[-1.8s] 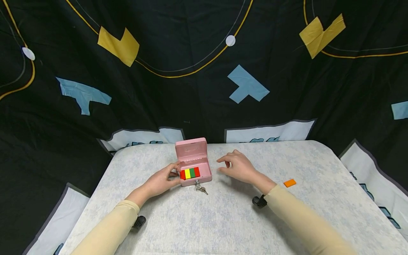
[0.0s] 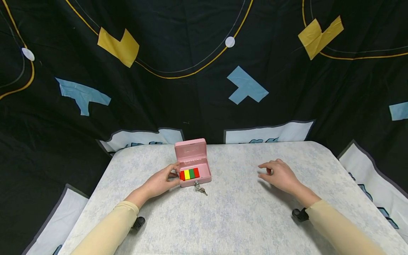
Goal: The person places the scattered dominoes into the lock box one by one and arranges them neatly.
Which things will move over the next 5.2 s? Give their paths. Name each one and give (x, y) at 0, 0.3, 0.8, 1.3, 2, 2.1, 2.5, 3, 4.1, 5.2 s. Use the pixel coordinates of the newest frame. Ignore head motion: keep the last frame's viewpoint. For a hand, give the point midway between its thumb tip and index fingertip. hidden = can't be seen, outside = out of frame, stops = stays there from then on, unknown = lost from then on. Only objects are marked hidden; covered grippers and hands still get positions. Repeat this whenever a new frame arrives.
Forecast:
orange domino: (290, 183) (290, 183) (290, 183) (290, 183) (289, 183) (289, 183) (286, 182) (285, 182) (285, 182) (276, 176)
right hand: (253, 171) (259, 169) (271, 173) (281, 178) (283, 186) (283, 185) (279, 183) (280, 184) (279, 183) (270, 176)

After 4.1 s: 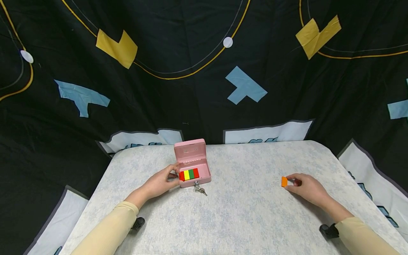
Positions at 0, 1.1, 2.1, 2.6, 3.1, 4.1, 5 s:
orange domino: (284, 181) (275, 176) (260, 171) (255, 171) (249, 171) (238, 171) (230, 171)
right hand: (279, 183) (269, 176) (256, 171) (251, 171) (245, 171) (235, 171) (228, 171)

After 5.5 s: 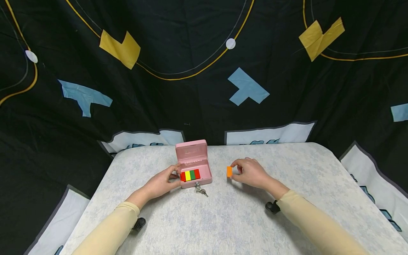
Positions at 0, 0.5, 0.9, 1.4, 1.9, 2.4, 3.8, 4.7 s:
orange domino: (229, 171) (226, 172) (222, 171) (215, 170) (208, 169) (205, 168) (202, 173) (202, 173)
right hand: (227, 172) (223, 172) (219, 171) (212, 169) (206, 168) (201, 168) stops

